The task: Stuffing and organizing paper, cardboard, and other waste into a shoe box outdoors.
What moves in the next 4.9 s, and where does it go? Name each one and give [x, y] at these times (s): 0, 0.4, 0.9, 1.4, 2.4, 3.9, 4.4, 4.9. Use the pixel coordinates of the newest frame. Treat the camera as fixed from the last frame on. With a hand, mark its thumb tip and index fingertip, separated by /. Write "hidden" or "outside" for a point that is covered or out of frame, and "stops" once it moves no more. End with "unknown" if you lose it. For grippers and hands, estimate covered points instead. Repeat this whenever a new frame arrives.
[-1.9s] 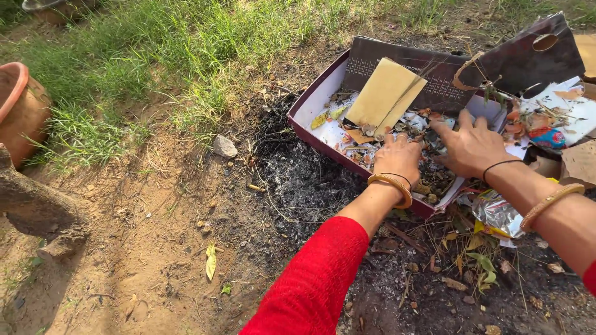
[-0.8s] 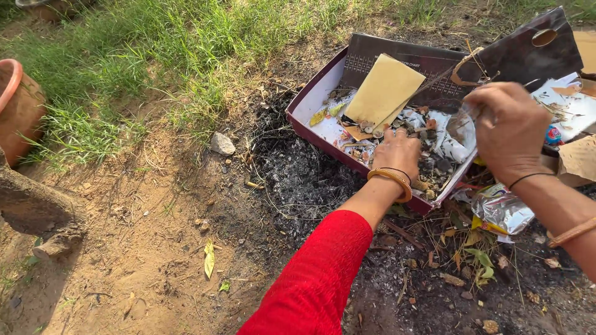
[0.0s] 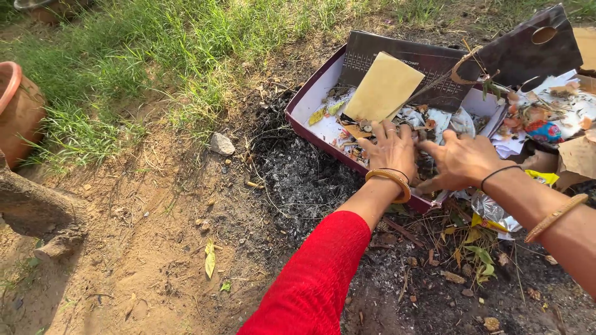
white plastic bag: [449, 124] [449, 124] [419, 123] [441, 112] [457, 114] [526, 147] [587, 151] [587, 151]
left hand: [404, 155]/[402, 128] [412, 152]/[413, 144] [411, 154]/[415, 137] [433, 111]/[442, 95] [429, 103]/[426, 100] [429, 158]/[431, 140] [429, 158]/[422, 114] [426, 163]/[415, 123]
right hand: [420, 192]/[423, 145] [431, 159]/[424, 148] [423, 149]/[419, 140] [452, 104]/[450, 79] [480, 102]/[492, 77] [522, 138]/[511, 102] [477, 108]/[467, 93] [445, 157]/[440, 118]

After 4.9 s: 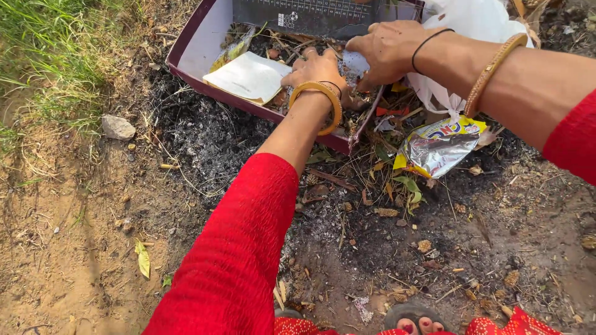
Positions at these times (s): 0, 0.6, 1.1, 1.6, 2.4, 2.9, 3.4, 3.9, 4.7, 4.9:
left hand: [347, 102]/[329, 59] [340, 84]/[330, 51] [342, 83]/[331, 50] [346, 100]/[331, 51] [354, 107]/[330, 53] [353, 108]/[328, 54] [356, 108]/[330, 54] [349, 108]/[328, 54] stops
right hand: [364, 91]/[353, 48] [359, 89]/[349, 64] [347, 85]/[351, 75] [354, 90]/[348, 74] [357, 96]/[353, 84] [355, 96]/[361, 79] [355, 86]/[351, 61] [361, 73]/[342, 55] [358, 93]/[348, 75] [359, 87]/[352, 77]

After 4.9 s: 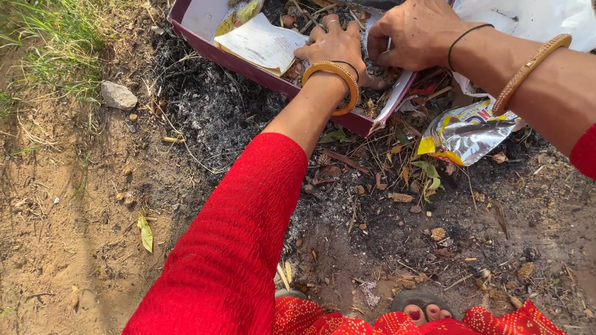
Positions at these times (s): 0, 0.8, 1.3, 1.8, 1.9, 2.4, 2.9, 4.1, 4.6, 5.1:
left hand: [374, 87]/[351, 25] [380, 88]/[353, 23] [381, 89]/[356, 25] [381, 89]/[355, 24] [381, 89]/[354, 24] [380, 91]/[355, 26] [365, 78]/[346, 37] [350, 82]/[328, 40] stops
right hand: [385, 61]/[378, 49] [388, 65]/[378, 46] [390, 68]/[380, 49] [392, 62]/[383, 48] [392, 62]/[383, 47] [393, 56]/[383, 47] [396, 51]/[382, 50] [389, 67]/[381, 50] [375, 77]/[381, 56] [387, 77]/[379, 55]

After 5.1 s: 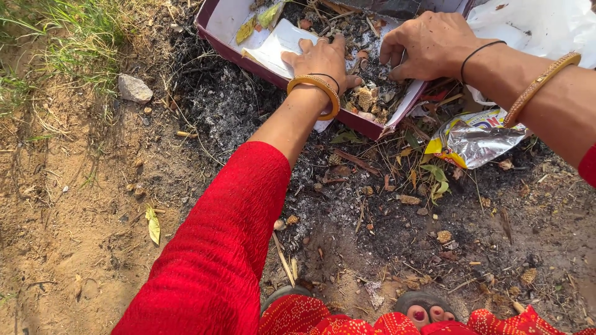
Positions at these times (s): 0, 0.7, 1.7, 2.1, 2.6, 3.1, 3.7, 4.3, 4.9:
left hand: [359, 85]/[339, 37] [356, 89]/[344, 46] [343, 70]/[343, 58] [341, 67]/[343, 53] [340, 69]/[343, 54] [341, 69]/[340, 57] [345, 77]/[342, 64] [341, 75]/[343, 64] [340, 75]/[342, 64]
right hand: [398, 79]/[391, 57] [388, 80]/[385, 61] [388, 79]/[384, 58] [390, 75]/[381, 44] [390, 74]/[377, 29] [379, 79]/[384, 60] [380, 83]/[390, 66] [387, 82]/[390, 67] [387, 82]/[390, 67]

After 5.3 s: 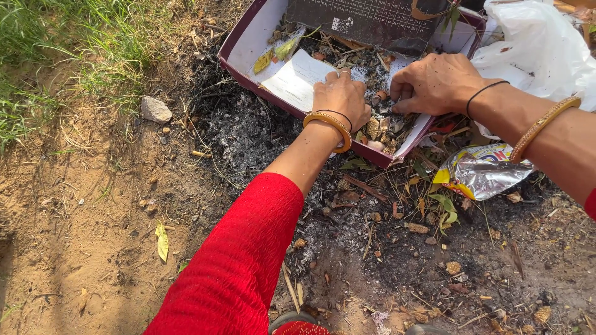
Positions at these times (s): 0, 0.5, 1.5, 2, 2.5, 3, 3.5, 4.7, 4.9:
handful of dry leaves and scraps: hidden hidden hidden hidden hidden [377, 127] [377, 127] [380, 101] [380, 109]
left hand: [361, 105]/[354, 95] [363, 102]/[354, 93] [353, 92]/[359, 79] [353, 90]/[358, 83] [358, 91]/[359, 83] [364, 93]/[359, 89] [371, 110]/[351, 78] [371, 96]/[366, 84] [372, 100]/[358, 82]
right hand: [399, 112]/[400, 98] [399, 113]/[401, 98] [398, 112]/[399, 98] [398, 112]/[398, 98] [399, 112]/[399, 99] [398, 112]/[399, 99] [376, 114]/[393, 93] [378, 119]/[372, 87] [373, 126]/[374, 98]

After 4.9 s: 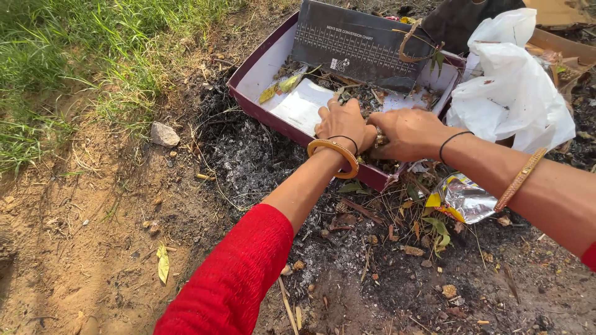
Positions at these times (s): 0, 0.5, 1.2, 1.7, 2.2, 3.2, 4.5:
handful of dry leaves and scraps: [378, 138] [376, 146] [458, 47] [413, 97] stops
left hand: [371, 128]/[357, 112] [365, 139]/[360, 129] [426, 108]/[411, 62] [383, 167]/[374, 136] [363, 160]/[370, 119] stops
right hand: [372, 153]/[372, 127] [378, 159]/[378, 143] [475, 57]/[479, 50] [387, 165]/[390, 130] [387, 171]/[377, 126] [383, 167]/[378, 153] [387, 177]/[372, 156]

